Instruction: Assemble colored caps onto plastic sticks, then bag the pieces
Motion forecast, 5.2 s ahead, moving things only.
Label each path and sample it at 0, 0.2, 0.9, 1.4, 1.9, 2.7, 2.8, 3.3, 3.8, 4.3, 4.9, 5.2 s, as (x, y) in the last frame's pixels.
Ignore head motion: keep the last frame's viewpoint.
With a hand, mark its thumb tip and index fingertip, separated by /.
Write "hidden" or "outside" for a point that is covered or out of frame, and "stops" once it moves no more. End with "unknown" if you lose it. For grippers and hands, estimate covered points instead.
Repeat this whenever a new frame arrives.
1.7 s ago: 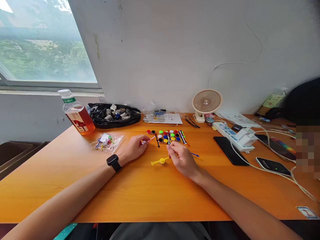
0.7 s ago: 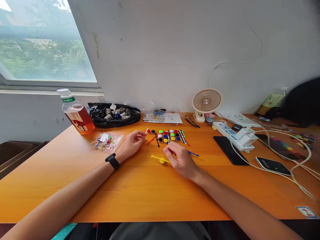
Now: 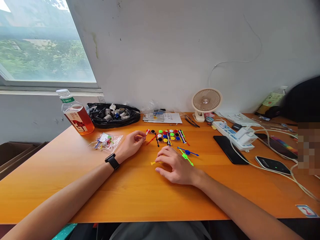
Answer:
yellow arrow spinner with cap: (157, 162) (160, 162) (159, 163) hidden hidden (185, 157) (185, 157) hidden hidden hidden hidden hidden
white arrow stick: (147, 133) (147, 133) (149, 134) (164, 154) (160, 160) (153, 172) (153, 168) (159, 152) (157, 155) (159, 155) stops
left hand: (146, 138)/(146, 137) (146, 138)/(146, 137) (146, 139)/(147, 138) (159, 156)/(163, 158) (159, 161)/(161, 152) (157, 154)/(159, 155) (156, 151)/(159, 154) (156, 153)/(156, 154) (155, 157)/(157, 156) (157, 156)/(159, 158) (156, 157)/(158, 159) (157, 149)/(158, 150)
right hand: (158, 170)/(156, 165) (158, 170)/(156, 163) (166, 164)/(160, 164) (180, 155)/(175, 156) (165, 160)/(163, 161) (158, 170)/(159, 172) (159, 167)/(160, 170) (164, 153)/(163, 154) (164, 156)/(163, 159) (164, 156)/(164, 159) (165, 157)/(165, 161) (164, 150)/(164, 148)

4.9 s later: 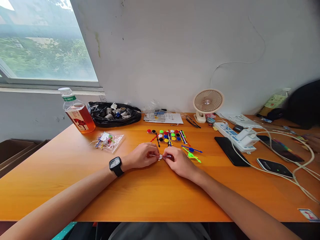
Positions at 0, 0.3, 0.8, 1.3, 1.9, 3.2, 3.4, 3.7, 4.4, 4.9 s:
black arrow stick: (158, 141) (158, 141) (158, 141) (158, 141) (152, 139) (149, 133) (149, 131) (152, 132) (151, 132) (149, 134)
red arrow stick: (153, 139) (153, 139) (153, 139) (149, 141) (145, 143) (145, 138) (147, 137) (143, 138) stops
left hand: (157, 158)/(159, 159) (158, 149)/(159, 150) (151, 142)/(156, 138) (152, 147)/(161, 142) (147, 144)/(151, 142) (145, 137)/(150, 136) (145, 138)/(152, 133) (147, 136)/(150, 137) (145, 137)/(151, 137) (147, 139)/(150, 138)
right hand: (166, 157)/(166, 161) (165, 150)/(165, 149) (170, 145)/(171, 151) (169, 147)/(170, 155) (169, 148)/(171, 157) (168, 149)/(170, 158) (163, 155)/(161, 156) (161, 159)/(168, 166) (162, 157)/(172, 164) (161, 158)/(172, 164)

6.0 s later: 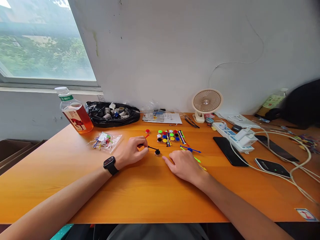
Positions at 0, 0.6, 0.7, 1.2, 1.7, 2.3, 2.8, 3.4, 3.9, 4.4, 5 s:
black arrow stick: (153, 148) (158, 148) (158, 148) (160, 151) (159, 154) (159, 157) (158, 160) stops
black round cap: (158, 152) (157, 152) (157, 152) (158, 153) (158, 156) (157, 159) stops
left hand: (146, 148)/(146, 151) (150, 151)/(154, 151) (151, 151)/(155, 152) (157, 155)/(161, 152) (159, 158)/(161, 156) (159, 162)/(160, 161) (159, 163)/(159, 163) (156, 161)/(160, 162) (155, 163)/(159, 164) (153, 148)/(156, 148) (146, 143)/(149, 131)
right hand: (164, 156)/(174, 164) (161, 155)/(157, 148) (162, 153)/(158, 150) (165, 152)/(161, 153) (166, 154)/(163, 157) (165, 156)/(162, 161) (162, 160)/(162, 163) (161, 160)/(160, 162) (162, 161)/(162, 164) (162, 150)/(165, 157) (166, 146)/(169, 158)

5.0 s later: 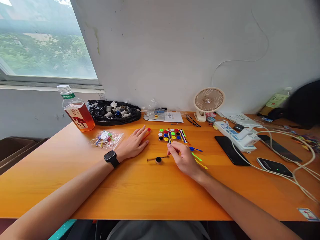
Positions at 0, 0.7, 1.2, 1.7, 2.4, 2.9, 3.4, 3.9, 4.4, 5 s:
black arrow stick: (158, 159) (158, 159) (158, 159) (159, 159) hidden hidden (190, 159) stops
red arrow stick: (147, 138) (148, 139) (146, 138) (147, 140) (148, 144) (156, 149) (157, 154) stops
red round cap: (149, 129) hidden hidden hidden hidden (150, 151) (158, 156) (159, 156) stops
left hand: (148, 141)/(151, 129) (147, 140)/(150, 135) (147, 139)/(142, 142) (148, 140)/(140, 145) (146, 139)/(142, 146) (153, 154)/(157, 153) (158, 160)/(162, 154) (160, 159)/(162, 158) (161, 157)/(162, 158) (162, 159)/(164, 157)
right hand: (168, 144)/(170, 156) (166, 147)/(167, 156) (165, 150)/(165, 155) (158, 171)/(154, 167) (165, 164)/(178, 166) (169, 157)/(171, 160) (164, 159)/(164, 161) (166, 154)/(163, 156) (167, 155)/(163, 158) (166, 153)/(164, 155)

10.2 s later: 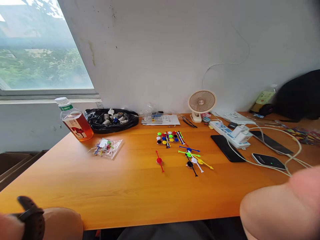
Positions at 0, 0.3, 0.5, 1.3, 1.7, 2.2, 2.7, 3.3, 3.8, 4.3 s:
yellow arrow spinner with cap: (201, 161) (201, 161) (201, 161) (180, 161) (171, 160) (167, 159) (165, 158) (169, 156) (175, 163) (175, 163)
white arrow stick: (194, 161) (194, 161) (194, 161) (174, 161) (165, 161) (163, 160) hidden hidden hidden (168, 163)
red arrow stick: (159, 161) (159, 161) (159, 161) (162, 156) (163, 155) hidden hidden hidden hidden (160, 156)
green arrow spinner with cap: (189, 155) (189, 155) (189, 155) (153, 165) (155, 162) (155, 162) (156, 162) (156, 163) (154, 167) (151, 171)
blue arrow spinner with cap: (189, 149) (189, 149) (189, 149) (148, 165) (150, 162) (149, 161) (150, 162) hidden hidden (151, 161)

